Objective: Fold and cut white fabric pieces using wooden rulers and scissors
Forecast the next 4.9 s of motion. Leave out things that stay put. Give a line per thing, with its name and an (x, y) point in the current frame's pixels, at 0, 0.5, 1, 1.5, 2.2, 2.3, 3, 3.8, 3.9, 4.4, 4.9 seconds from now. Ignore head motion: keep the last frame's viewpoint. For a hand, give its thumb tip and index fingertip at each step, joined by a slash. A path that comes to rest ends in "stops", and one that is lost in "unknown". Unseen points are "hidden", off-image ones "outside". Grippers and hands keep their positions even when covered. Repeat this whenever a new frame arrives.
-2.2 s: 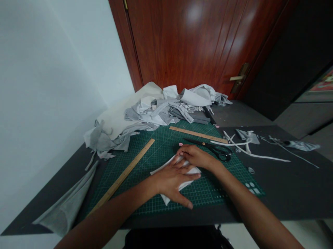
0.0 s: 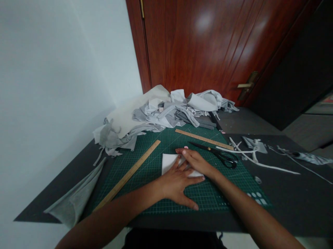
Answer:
left hand: (198, 212)/(205, 178) (200, 219)/(206, 179) (197, 210)/(205, 187) (183, 181)/(184, 162) (181, 185)/(161, 161) (182, 188)/(163, 162) (209, 234)/(184, 178) (191, 199)/(175, 174) (190, 199)/(175, 171) (176, 178)/(164, 160) (161, 172)/(164, 161)
right hand: (183, 151)/(175, 152) (181, 157)/(176, 148) (177, 166)/(175, 147) (176, 160)/(173, 150) (174, 162)/(172, 154) (174, 162)/(172, 154) (177, 167)/(174, 156) (174, 170)/(170, 159) stops

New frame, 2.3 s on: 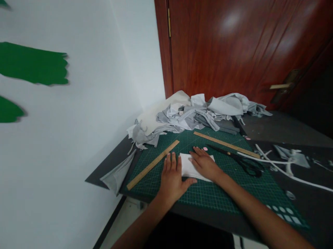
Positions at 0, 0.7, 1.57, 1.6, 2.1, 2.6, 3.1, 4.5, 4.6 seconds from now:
left hand: (197, 183)/(181, 158) (220, 225)/(199, 174) (205, 192)/(191, 169) (204, 192)/(191, 167) (191, 173)/(182, 156) (178, 166)/(181, 157) (184, 174)/(182, 157) (182, 171)/(186, 161) (181, 171)/(185, 160)
right hand: (191, 159)/(190, 153) (194, 164)/(191, 154) (190, 166)/(187, 156) stops

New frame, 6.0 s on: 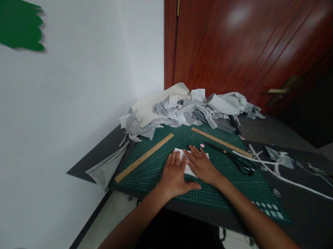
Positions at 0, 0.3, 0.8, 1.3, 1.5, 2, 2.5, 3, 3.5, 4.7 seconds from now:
folded white fabric piece: (190, 163) (192, 163) (190, 163) (189, 163) (189, 164) (190, 163) (191, 165) (191, 166) (193, 169) (192, 166)
black scissors: (234, 158) (234, 158) (234, 158) (234, 158) (234, 158) (237, 157) (252, 164) (255, 166) stops
left hand: (201, 189)/(186, 156) (200, 188)/(190, 158) (197, 181)/(190, 158) (203, 168)/(199, 160) (202, 171)/(200, 159) (203, 171)/(200, 157) (206, 171)/(206, 156) (194, 163)/(200, 163) (197, 156)/(200, 155) (179, 142)/(176, 142)
right hand: (187, 161)/(183, 151) (191, 155)/(188, 146) (205, 140)/(191, 143) (201, 142)/(190, 143) (201, 142)/(192, 143) (213, 147)/(209, 143) (212, 147)/(211, 146) (190, 165)/(191, 164) (173, 198)/(169, 168) (174, 199)/(170, 168)

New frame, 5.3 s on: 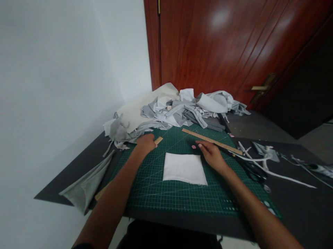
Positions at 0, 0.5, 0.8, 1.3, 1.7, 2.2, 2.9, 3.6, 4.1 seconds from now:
long wooden ruler: (133, 165) (135, 162) (138, 161) (146, 152) (166, 158) (193, 167) (201, 171) stops
small pink tailor's chalk: (194, 147) (195, 148) (202, 143) (206, 138) (200, 145) hidden hidden hidden (200, 155)
left hand: (155, 146)/(153, 142) (158, 144)/(155, 142) (160, 144)/(157, 143) (161, 134)/(159, 129) (168, 124)/(163, 126) (188, 146)/(189, 142) (195, 165)/(195, 159) (197, 167)/(197, 157) (197, 166)/(198, 158)
right hand: (198, 145)/(193, 143) (196, 147)/(193, 144) (203, 143)/(200, 144) (205, 137)/(204, 138) (198, 143)/(191, 152) (189, 156)/(194, 162) (198, 157)/(203, 165) (203, 184)/(209, 178) (199, 156)/(202, 159)

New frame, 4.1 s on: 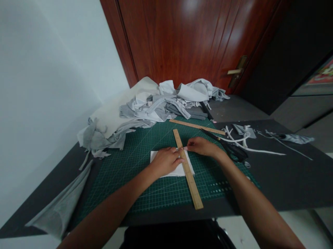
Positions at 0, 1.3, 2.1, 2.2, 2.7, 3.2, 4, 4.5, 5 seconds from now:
left hand: (183, 160)/(184, 152) (184, 165)/(183, 154) (184, 165)/(183, 152) (184, 165)/(183, 153) (184, 165)/(183, 151) (184, 165)/(183, 152) (184, 164)/(184, 152) (185, 165)/(183, 152) (187, 168)/(184, 153)
right hand: (185, 149)/(188, 151) (185, 162)/(189, 154) (186, 160)/(188, 154) (185, 160)/(188, 154) (188, 151)/(189, 150) (183, 153)/(187, 150) stops

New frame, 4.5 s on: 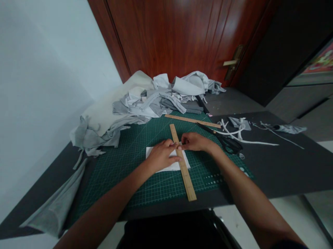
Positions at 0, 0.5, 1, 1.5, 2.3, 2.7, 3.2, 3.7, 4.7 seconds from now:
left hand: (180, 160)/(179, 146) (182, 162)/(180, 148) (158, 148)/(159, 146) (150, 155)/(149, 153) (176, 148)/(175, 141) (183, 166)/(181, 150) (182, 165)/(182, 151) (182, 161)/(183, 151) (182, 161)/(183, 149)
right hand: (179, 149)/(183, 146) (179, 150)/(184, 147) (180, 150)/(185, 148) (180, 150)/(185, 148) (179, 149)/(184, 147) (179, 149)/(183, 146) (181, 142)/(182, 139) stops

